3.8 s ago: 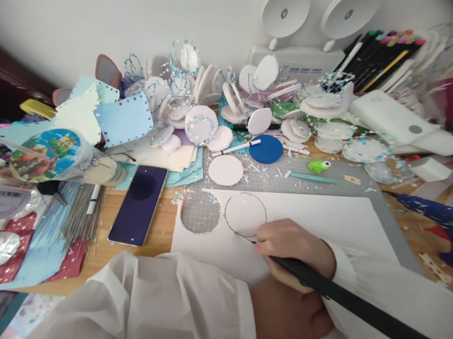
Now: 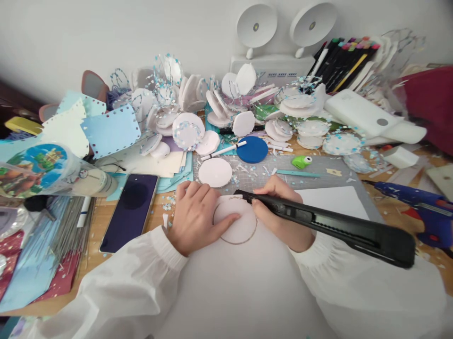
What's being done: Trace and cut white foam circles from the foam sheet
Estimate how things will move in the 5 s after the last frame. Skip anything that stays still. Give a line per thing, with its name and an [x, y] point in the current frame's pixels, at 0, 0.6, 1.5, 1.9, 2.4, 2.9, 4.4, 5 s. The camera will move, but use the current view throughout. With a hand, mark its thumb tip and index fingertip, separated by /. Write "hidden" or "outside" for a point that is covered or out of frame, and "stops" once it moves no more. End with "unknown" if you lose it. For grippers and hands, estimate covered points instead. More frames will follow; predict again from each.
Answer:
black utility knife: [322, 221] [350, 205] [375, 229] [354, 230] [356, 237] [362, 256] [350, 284] [359, 281]
left hand: [239, 215]/[219, 204] [236, 213]/[226, 196] [264, 230]/[243, 193] [248, 217]/[245, 198] [238, 210]/[242, 199] [240, 206]/[241, 200] [239, 199]/[238, 201] [237, 199]/[238, 202]
right hand: [252, 201]/[259, 201] [280, 185]/[289, 182] [288, 208]/[291, 209] [277, 213]/[278, 215] [276, 216]/[282, 220] [271, 223]/[279, 225] [270, 234]/[286, 241] [268, 237]/[285, 243]

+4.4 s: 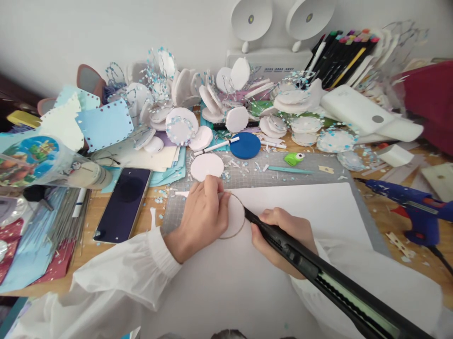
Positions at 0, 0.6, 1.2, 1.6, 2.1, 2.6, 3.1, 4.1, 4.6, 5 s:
black utility knife: [322, 275] [330, 273] [322, 274] [328, 275] [314, 282] [325, 281] [328, 271] [328, 245] [329, 235] [319, 232]
left hand: [225, 194]/[224, 196] [224, 194]/[224, 197] [225, 195]/[224, 197] [224, 194]/[222, 196] [224, 194]/[222, 197] [224, 195]/[222, 197] [220, 191]/[218, 194] [236, 228]/[228, 205] [233, 232]/[244, 213] [211, 207]/[209, 193]
right hand: [253, 228]/[267, 234] [252, 230]/[267, 237] [248, 229]/[263, 234] [251, 231]/[266, 239] [247, 237]/[263, 246] [245, 241]/[260, 249] [244, 239]/[251, 235] unknown

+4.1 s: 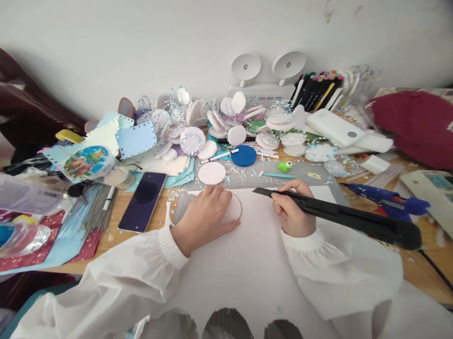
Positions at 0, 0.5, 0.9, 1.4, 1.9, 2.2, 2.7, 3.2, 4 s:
black utility knife: [306, 226] [307, 219] [300, 218] [286, 204] [281, 207] [282, 219] [259, 235] [262, 232] [262, 230]
large white foam sheet: [249, 256] [249, 256] [249, 256] [243, 260] [240, 256] stops
left hand: [235, 220]/[229, 201] [233, 222]/[242, 205] [215, 201]/[213, 190] [217, 195]/[217, 199] [214, 200]/[211, 198] [213, 204]/[205, 203] stops

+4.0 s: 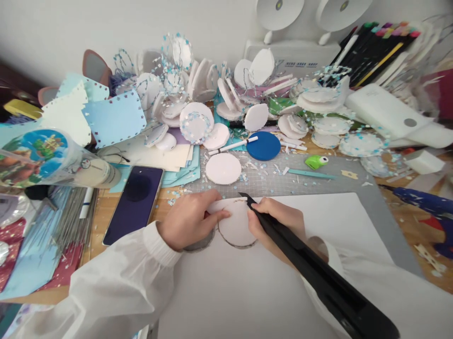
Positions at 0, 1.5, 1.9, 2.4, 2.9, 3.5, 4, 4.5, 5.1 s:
black utility knife: [311, 266] [292, 266] [286, 264] [290, 260] [284, 264] [289, 266] [288, 268] [287, 273] [288, 271]
left hand: [227, 212]/[216, 212] [227, 213]/[215, 212] [216, 207]/[200, 213] stops
right hand: [250, 215]/[257, 223] [240, 219]/[242, 222] [240, 217]/[241, 219] [238, 218]/[239, 221] [236, 219]/[237, 223] [235, 224]/[235, 227] [234, 228]/[236, 233] [232, 233]/[236, 239] [235, 238]/[240, 246]

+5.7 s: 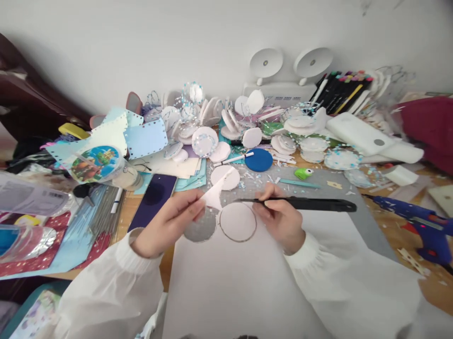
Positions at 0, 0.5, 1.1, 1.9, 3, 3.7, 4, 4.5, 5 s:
black utility knife: [297, 203] [349, 209] [338, 211] [331, 217] [323, 233] [329, 230] [307, 211] [334, 220] [378, 216]
large white foam sheet: [262, 275] [262, 275] [262, 275] [262, 275] [276, 275] [275, 269] [275, 269] [274, 265] [285, 266]
right hand: [265, 203]/[267, 203] [293, 196]/[296, 194] [293, 196]/[297, 193] [286, 191]/[287, 189] [273, 204]/[276, 200] [277, 200]/[286, 194] [262, 196]/[265, 192] [284, 198]/[293, 190] [325, 194]/[341, 187]

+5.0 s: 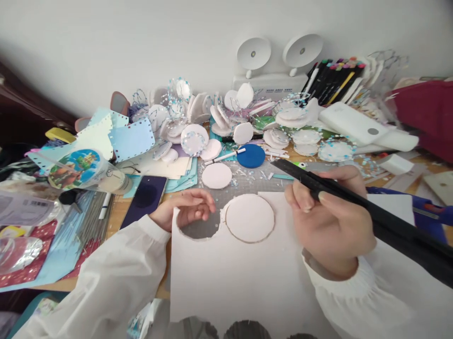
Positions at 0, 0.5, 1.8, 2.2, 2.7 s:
black utility knife: [368, 213] hidden [286, 240] stops
large white foam sheet: [275, 268] [264, 274] [248, 269] stops
left hand: [207, 203]/[214, 206] [219, 237]/[221, 229] [225, 231]/[218, 229] [225, 231]/[217, 228] [222, 222]/[219, 227]

